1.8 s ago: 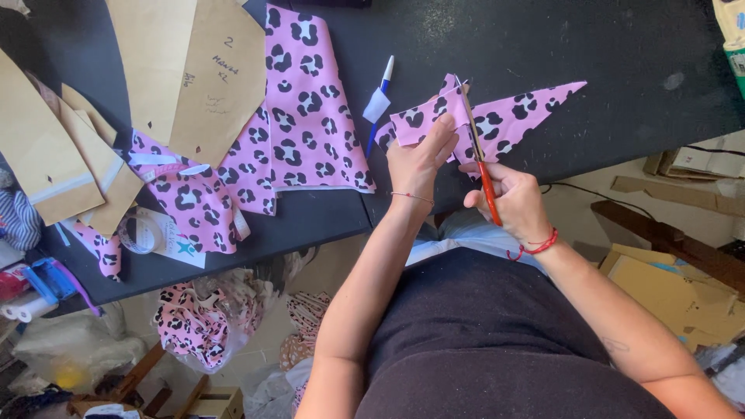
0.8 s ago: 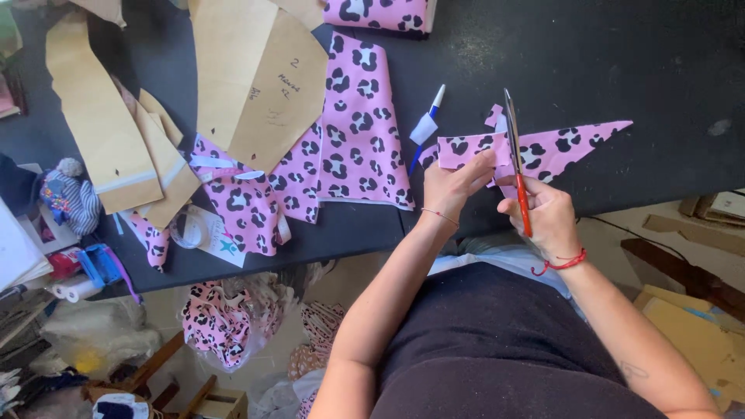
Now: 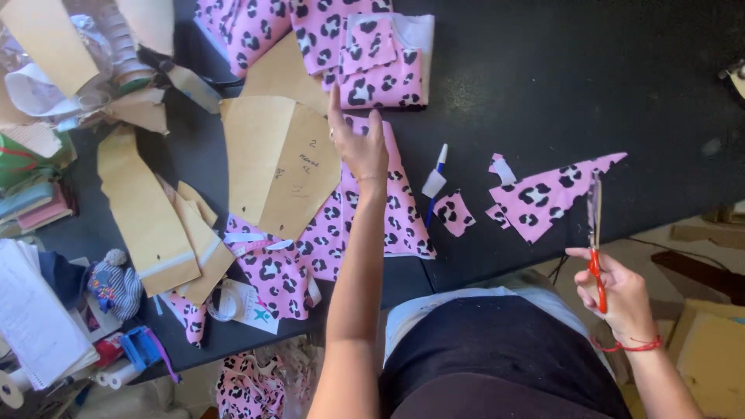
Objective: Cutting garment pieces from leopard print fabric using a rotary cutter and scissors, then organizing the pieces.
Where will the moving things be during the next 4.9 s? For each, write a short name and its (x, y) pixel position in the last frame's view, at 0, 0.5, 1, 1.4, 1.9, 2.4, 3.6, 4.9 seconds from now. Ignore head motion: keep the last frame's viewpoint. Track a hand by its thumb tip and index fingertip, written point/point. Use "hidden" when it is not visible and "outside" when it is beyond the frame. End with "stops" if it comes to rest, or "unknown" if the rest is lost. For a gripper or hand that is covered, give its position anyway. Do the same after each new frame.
orange-handled scissors: (595, 250) (575, 272) (567, 271) (564, 269) (552, 259) (551, 261) (537, 248) (557, 233)
triangular leopard fabric scrap: (547, 196) (547, 196) (549, 203) (546, 205) (546, 204) (544, 205) (530, 201) (530, 201)
small leopard fabric cutout: hidden hidden hidden hidden hidden hidden (494, 220) (449, 179)
left hand: (372, 113)/(335, 86) (518, 260)/(520, 261) (531, 233)/(522, 238) (528, 235)/(520, 237) (520, 229)/(508, 237) (508, 218)/(498, 225) (499, 219)/(497, 225) (451, 169)/(443, 164)
right hand: (587, 288)/(571, 252) (563, 290)/(556, 276) (556, 291)/(548, 275) (554, 290)/(552, 270) (541, 281)/(537, 262) (538, 288)/(534, 262) (527, 275)/(524, 250) (543, 274)/(541, 232)

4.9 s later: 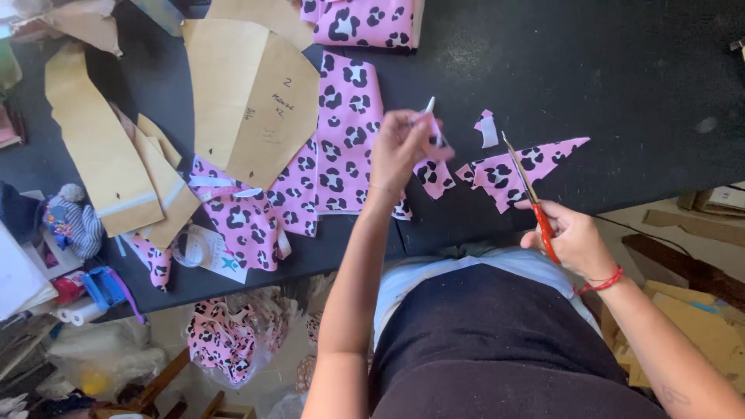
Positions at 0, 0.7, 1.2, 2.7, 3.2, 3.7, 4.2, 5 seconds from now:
orange-handled scissors: (534, 203) (621, 151) (598, 168) stops
small rectangular leopard fabric piece: (355, 12) outside (450, 54) hidden hidden hidden hidden hidden
small leopard fabric cutout: (431, 134) outside (448, 65) hidden hidden hidden hidden hidden
stack of leopard garment pieces with neckline: (367, 23) (367, 23) (367, 23) outside outside outside outside outside
bundle of leopard garment pieces: hidden outside outside outside outside outside (429, 20) (438, 23)
left hand: (433, 123)/(426, 117) outside (436, 48)/(431, 39) outside outside outside (410, 58)/(385, 29) (416, 51)/(398, 36)
right hand: (514, 243)/(519, 201) (612, 189)/(618, 164) (475, 115)/(505, 20) (387, 5)/outside outside outside (421, 38)/(424, 8) (497, 13)/(490, 22)

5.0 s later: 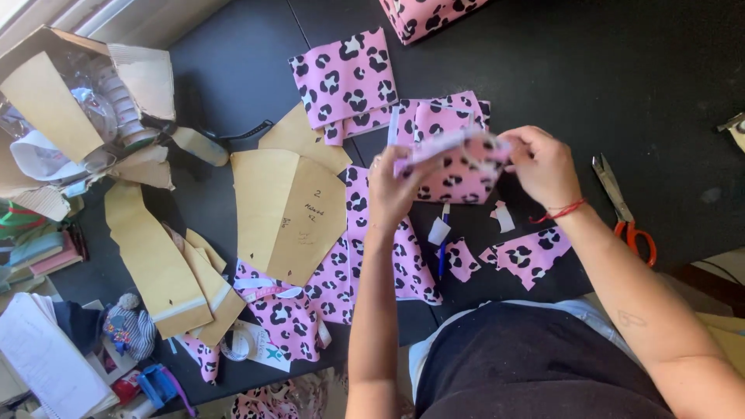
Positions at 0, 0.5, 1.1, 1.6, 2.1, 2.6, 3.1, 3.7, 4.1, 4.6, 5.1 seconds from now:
triangular leopard fabric scrap: (530, 254) (530, 254) (530, 254) (504, 260) (503, 277) (345, 395) outside hidden hidden hidden hidden
small leopard fabric scrap: (461, 260) (461, 260) (461, 260) (461, 272) (429, 274) hidden hidden hidden hidden hidden hidden
white fabric scrap: (439, 232) (439, 232) (430, 236) (439, 232) (437, 259) (345, 391) hidden hidden hidden hidden hidden
bundle of leopard garment pieces: (445, 151) (433, 34) hidden hidden hidden hidden hidden hidden hidden hidden hidden
large leopard fabric panel: (402, 256) (402, 256) (402, 256) (402, 256) (402, 256) (402, 256) (402, 256) (402, 256) (402, 256) (402, 256) (376, 272)
left hand: (429, 173)/(412, 162) (405, 85)/(334, 50) (444, 278)/(424, 246) (456, 271)/(445, 247) (432, 273)/(419, 272) (341, 367)/(347, 354) outside outside outside outside (357, 317)/(337, 314)
right hand: (495, 143)/(490, 147) (462, 62)/(482, 25) (497, 190)/(505, 170) (504, 269)/(500, 239) (477, 281)/(475, 277) outside outside outside outside (415, 340)/(409, 326) (423, 337)/(421, 320)

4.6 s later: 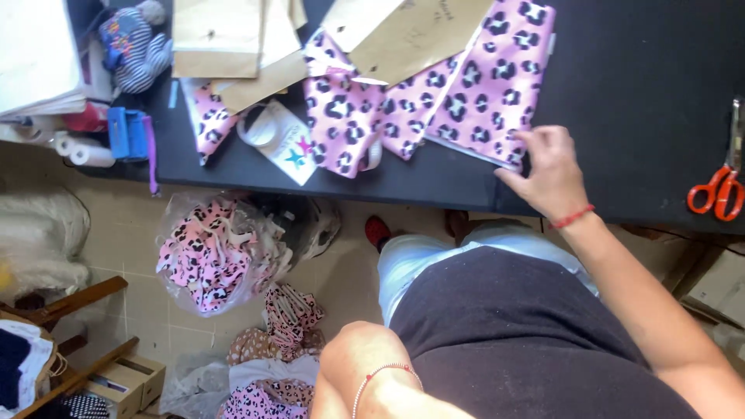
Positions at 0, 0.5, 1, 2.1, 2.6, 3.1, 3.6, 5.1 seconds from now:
large leopard fabric panel: (495, 84) (489, 78) (539, 80) (608, 89) (597, 89) stops
left hand: (464, 220)/(457, 206) (471, 99)/(442, 93) (585, 58)/(593, 20) (520, 122)/(540, 91) (510, 115)/(531, 91) stops
right hand: (503, 165)/(513, 140) (518, 161)/(522, 146) (645, 94)/(605, 97) (647, 172)/(653, 171) (660, 102)/(689, 74) stops

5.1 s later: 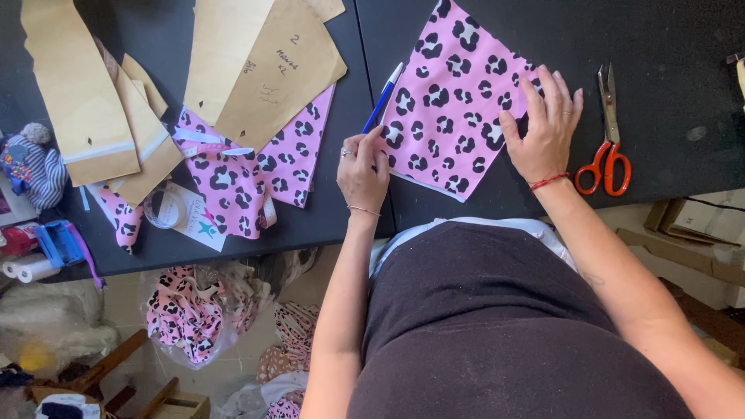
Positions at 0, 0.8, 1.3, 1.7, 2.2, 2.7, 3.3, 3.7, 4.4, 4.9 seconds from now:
leopard fabric panel: (294, 151) (294, 151) (294, 151) (256, 107) (451, 96) (461, 97) (460, 92) hidden hidden hidden
leopard fabric panel: (229, 189) (229, 189) (229, 189) (229, 189) (229, 189) (222, 173) (191, 206) (470, 87) (471, 102) (445, 168)
brown paper sleeve pattern: (258, 64) (253, 55) (115, 62) (121, 21) stops
left hand: (374, 148)/(378, 129) (304, 125)/(288, 125) (174, 118)/(159, 94) (290, 119)/(282, 96) (457, 175)/(454, 144) (259, 179)/(245, 174) (118, 207)/(133, 202) (360, 167)/(354, 172) (396, 46)/(386, 15) outside
right hand: (502, 110)/(521, 78) (503, 111)/(524, 78) (505, 108)/(526, 77) (505, 111)/(525, 78) (453, 135)/(450, 125) (496, 123)/(515, 97) (449, 167)/(416, 153) (550, 92)/(540, 43) (442, 131)/(455, 79) (520, 87)/(524, 59)

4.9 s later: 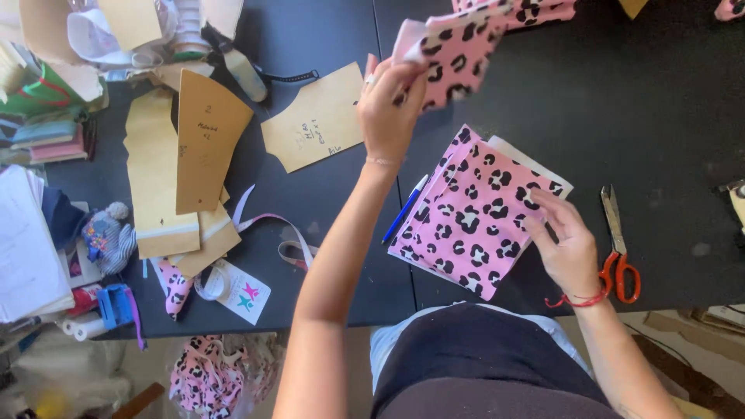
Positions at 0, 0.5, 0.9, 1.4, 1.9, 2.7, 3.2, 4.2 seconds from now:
folded leopard fabric piece: (454, 52) (491, 243) (463, 297) (478, 234) (452, 241) (452, 241) (452, 241) hidden
leopard fabric piece with white underside: (173, 285) (173, 285) (173, 285) (173, 285) (173, 285) (109, 316) (27, 402) (464, 266)
left hand: (428, 76)/(423, 74) (452, 227)/(457, 218) (435, 292)/(426, 282) (446, 238)/(433, 240) (408, 245)/(404, 223) (95, 333)/(86, 345) outside outside/(303, 398)
right hand: (527, 220)/(529, 197) (502, 241)/(499, 219) (476, 263)/(470, 261) (514, 195)/(510, 190) (441, 261)/(449, 219) (429, 253)/(433, 235) (257, 371)/(249, 313) (554, 239)/(570, 213)

